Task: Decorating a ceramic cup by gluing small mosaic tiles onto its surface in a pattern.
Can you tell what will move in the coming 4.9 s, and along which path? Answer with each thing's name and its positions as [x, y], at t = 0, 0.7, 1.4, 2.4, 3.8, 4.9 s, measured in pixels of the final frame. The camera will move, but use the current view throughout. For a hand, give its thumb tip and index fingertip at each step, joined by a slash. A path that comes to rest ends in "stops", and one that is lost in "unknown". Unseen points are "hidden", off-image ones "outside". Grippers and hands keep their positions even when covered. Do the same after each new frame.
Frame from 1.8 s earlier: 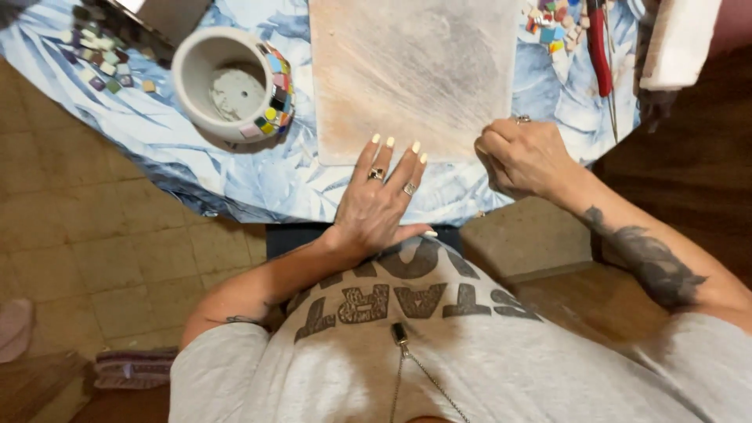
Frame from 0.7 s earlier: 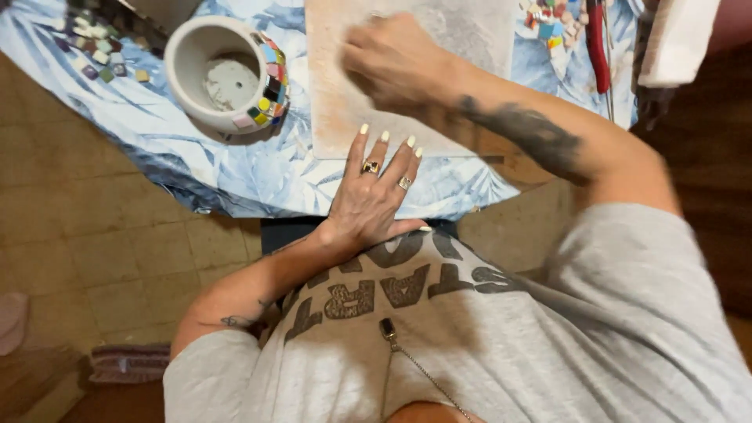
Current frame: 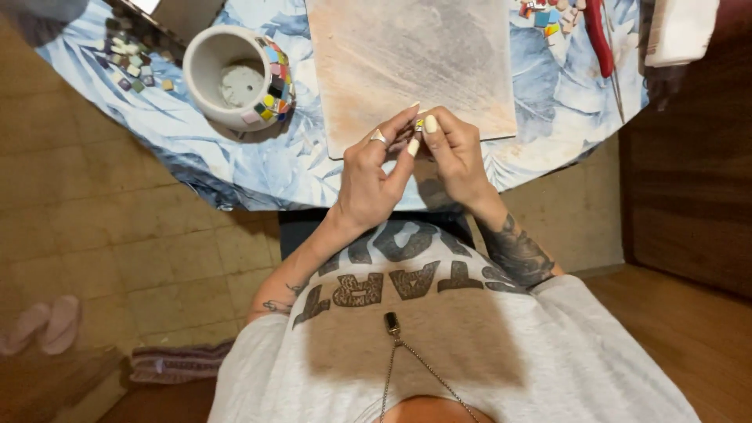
small yellow and white patterned tile: [419, 123] [410, 125] [404, 128] [409, 142] hidden hidden
left hand: [410, 148]/[414, 107] [397, 136]/[414, 115] [392, 143]/[404, 115] [407, 153]/[410, 133] [480, 199]/[475, 133] [480, 198]/[476, 135]
right hand: [426, 124]/[413, 139] [416, 120]/[400, 137] [408, 127]/[398, 138] [413, 135]/[414, 154] [502, 94]/[508, 99] [502, 120]/[515, 121]

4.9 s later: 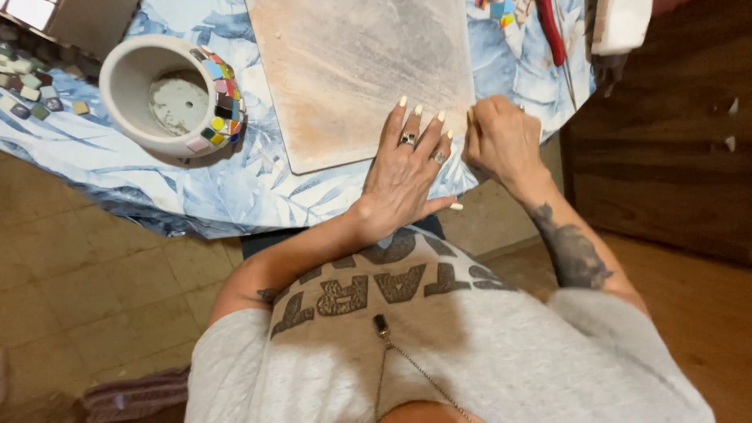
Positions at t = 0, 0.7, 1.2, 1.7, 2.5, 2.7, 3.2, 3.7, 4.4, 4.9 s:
small yellow and white patterned tile: hidden hidden hidden [437, 141] hidden hidden hidden hidden [386, 120] [380, 123]
left hand: [457, 202]/[447, 138] [461, 205]/[449, 134] [464, 203]/[454, 137] [424, 162]/[440, 128] [436, 193]/[433, 134] [442, 202]/[431, 136] [438, 198]/[430, 132] [440, 200]/[429, 129] [386, 141]/[383, 104] [380, 139]/[381, 105]
right hand: [469, 118]/[481, 117] [476, 98]/[480, 111] [483, 131]/[493, 135] [447, 136]/[433, 151] [452, 140]/[457, 141] [449, 128]/[458, 128] [438, 101]/[451, 127] [385, 8]/[394, 13] [393, 102]/[389, 124] [399, 104]/[385, 133]

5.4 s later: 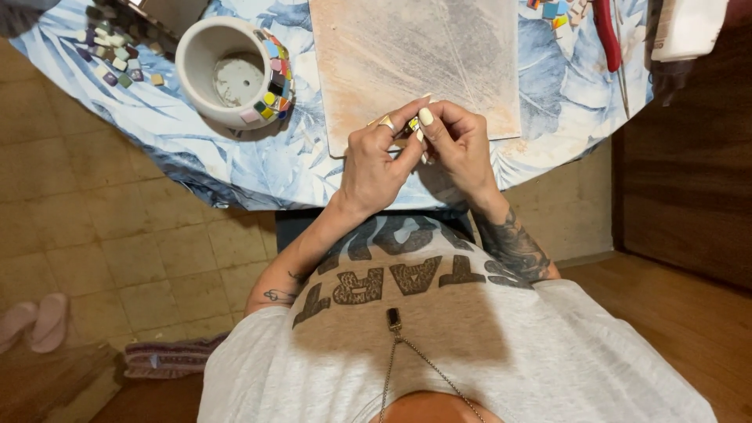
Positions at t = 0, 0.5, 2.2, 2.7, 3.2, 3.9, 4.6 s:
small yellow and white patterned tile: [414, 123] [408, 128] [472, 144] [488, 144] [484, 148] [484, 149] [466, 158]
white glue tube with dark nozzle: [687, 32] [687, 32] hidden [712, 80] [695, 90] [686, 101] [638, 10]
left hand: [415, 135]/[425, 100] [401, 141]/[414, 111] [469, 151]/[472, 132] [491, 154]/[482, 142] [487, 158]/[472, 147] [487, 160]/[456, 163] [450, 168]/[470, 153]

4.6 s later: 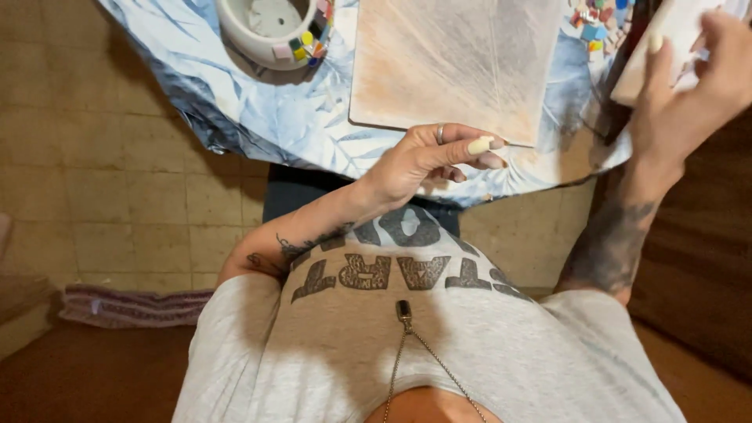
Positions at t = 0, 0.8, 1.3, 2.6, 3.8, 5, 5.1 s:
ceramic cup with colorful mosaic: [276, 24] [276, 24] [276, 24] outside outside stops
small yellow and white patterned tile: [495, 143] [478, 137] [504, 100] outside outside stops
white glue tube with dark nozzle: [670, 49] [633, 29] stops
left hand: [478, 149]/[499, 139] [471, 140]/[488, 136] [240, 93]/[251, 43] outside outside outside outside
right hand: [660, 42]/[688, 35] [469, 127]/[483, 128] [502, 99]/[516, 98] outside outside [446, 7]/outside [446, 7]/outside

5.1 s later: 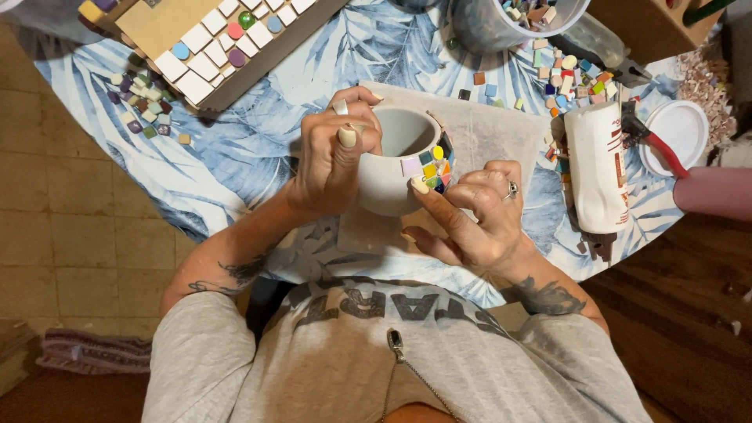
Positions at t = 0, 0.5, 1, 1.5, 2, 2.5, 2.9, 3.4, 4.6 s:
ceramic cup with colorful mosaic: [399, 159] [401, 159] [391, 154] [385, 165] [383, 164] stops
small yellow and white patterned tile: [417, 181] [418, 182] [401, 176] [398, 179] stops
left hand: [343, 130]/[364, 170] [343, 135]/[367, 171] [336, 125]/[366, 153] [331, 132]/[359, 156] [333, 132]/[361, 154] [336, 134]/[363, 155] [336, 134]/[362, 156] stops
right hand: [414, 234]/[416, 190] [416, 232]/[418, 192] [487, 202]/[503, 136] [446, 177]/[451, 162] [413, 178]/[416, 170] [410, 179]/[414, 171] [410, 181]/[413, 171] [425, 199]/[418, 187] [409, 187]/[412, 177]

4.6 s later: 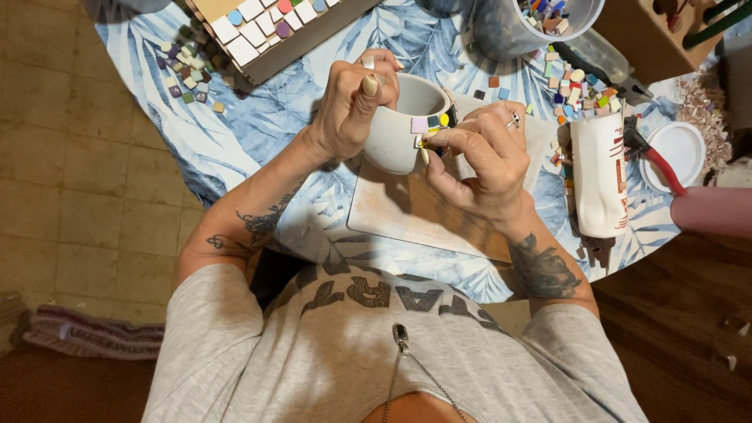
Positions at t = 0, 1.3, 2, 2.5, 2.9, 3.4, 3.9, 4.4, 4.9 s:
small yellow and white patterned tile: [419, 142] [418, 143] [400, 151] [405, 148] stops
left hand: [373, 81]/[383, 121] [368, 80]/[382, 123] [347, 73]/[369, 128] [350, 72]/[370, 131] [355, 71]/[369, 123] [360, 77]/[374, 127] [364, 83]/[378, 126] [354, 68]/[370, 121] [350, 71]/[364, 121]
right hand: [430, 147]/[434, 136] [438, 151]/[424, 146] [667, 65]/[642, 75] [615, 92]/[586, 106] [426, 219]/[415, 159] [428, 205]/[410, 150] [430, 201]/[412, 150] [603, 85]/[599, 78] outside/[702, 120]

